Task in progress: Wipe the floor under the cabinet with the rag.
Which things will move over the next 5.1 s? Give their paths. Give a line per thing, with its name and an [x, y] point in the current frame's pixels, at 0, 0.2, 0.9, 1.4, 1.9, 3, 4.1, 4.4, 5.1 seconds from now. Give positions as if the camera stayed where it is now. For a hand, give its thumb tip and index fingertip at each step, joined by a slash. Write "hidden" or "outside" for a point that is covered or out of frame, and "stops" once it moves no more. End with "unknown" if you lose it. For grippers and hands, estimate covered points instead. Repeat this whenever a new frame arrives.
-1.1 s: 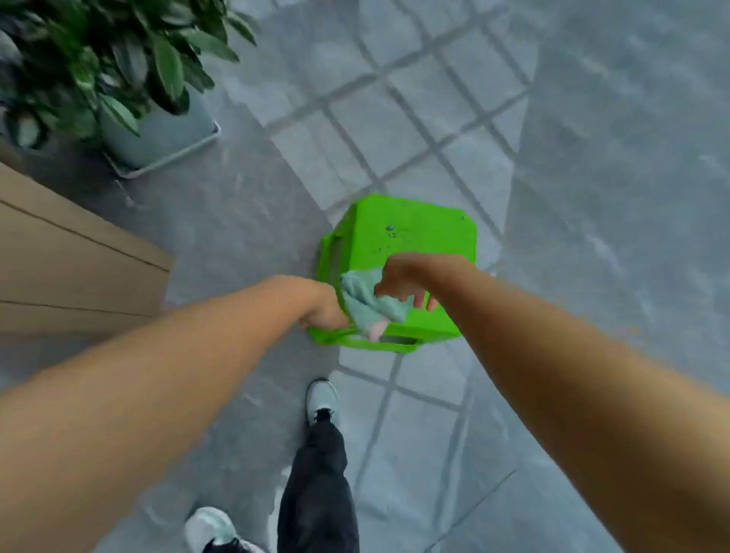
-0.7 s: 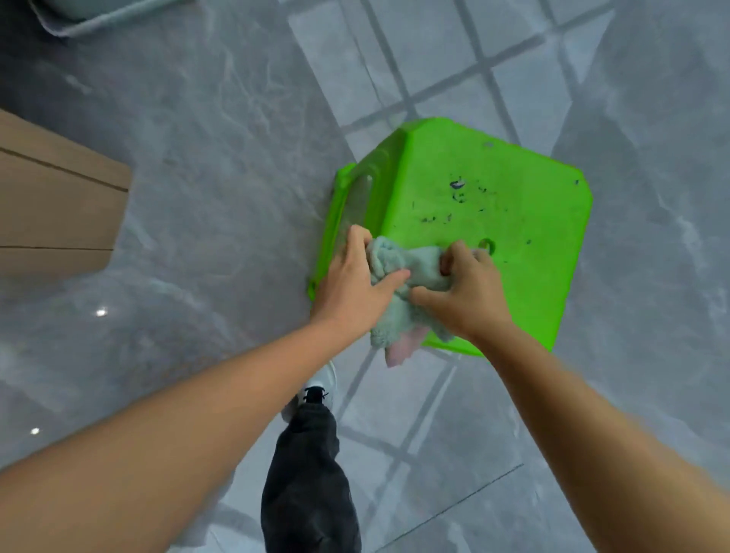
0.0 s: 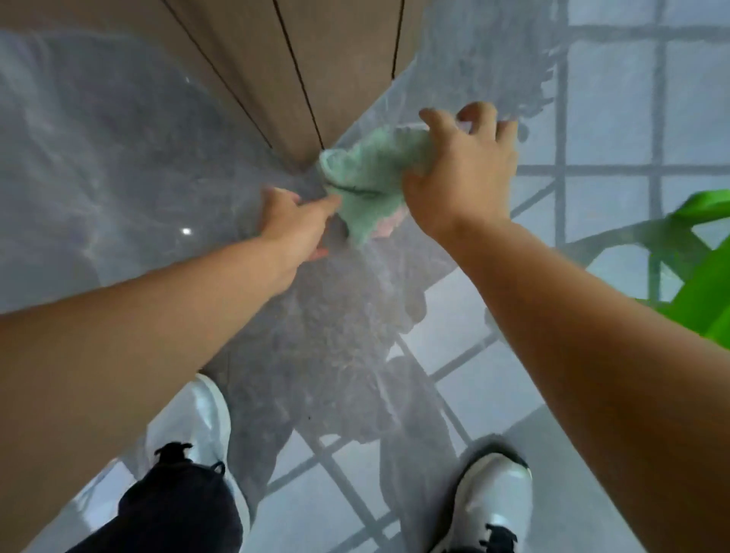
green and pink rag: [374, 180] [358, 177] [376, 155] [307, 232] [441, 92] [336, 205] [204, 156] [256, 204] [389, 148]
left hand: [340, 194]/[311, 198] [275, 258]/[228, 230] [260, 259]/[224, 238] [259, 257]/[220, 236] [259, 256]/[221, 234] [259, 255]/[223, 235] [254, 260]/[228, 241] [256, 259]/[228, 239] [248, 259]/[220, 239]
right hand: [425, 169]/[428, 119] [336, 210]/[354, 146] [389, 183]/[361, 148] [317, 284]/[284, 235] [413, 118]/[437, 59] [325, 270]/[315, 200] [211, 196]/[186, 149] [252, 237]/[228, 197] [385, 185]/[379, 149]

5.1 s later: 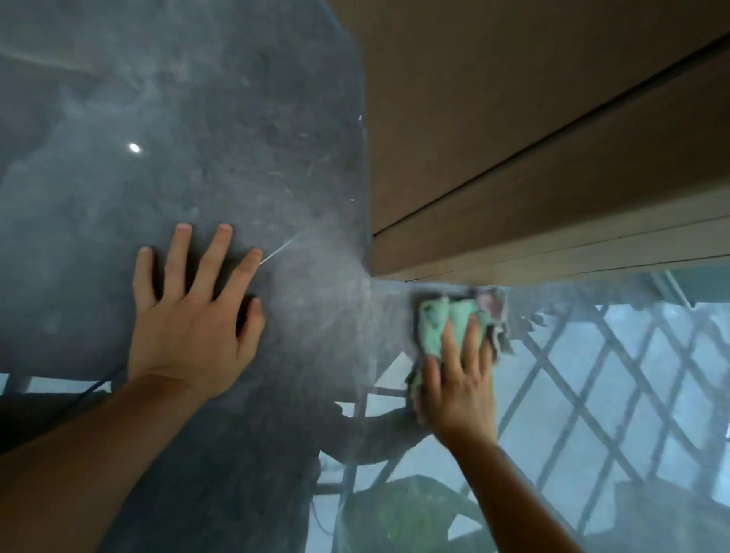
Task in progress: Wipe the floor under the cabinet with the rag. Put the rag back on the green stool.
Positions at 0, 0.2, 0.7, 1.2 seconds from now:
green and pink rag: [456, 331] [494, 342] [307, 337] outside
left hand: [249, 298]/[242, 248] [253, 298]/[245, 249] [254, 306]/[256, 253] outside
right hand: [429, 356]/[446, 321] [452, 330]/[487, 321] [356, 338]/[371, 305] outside

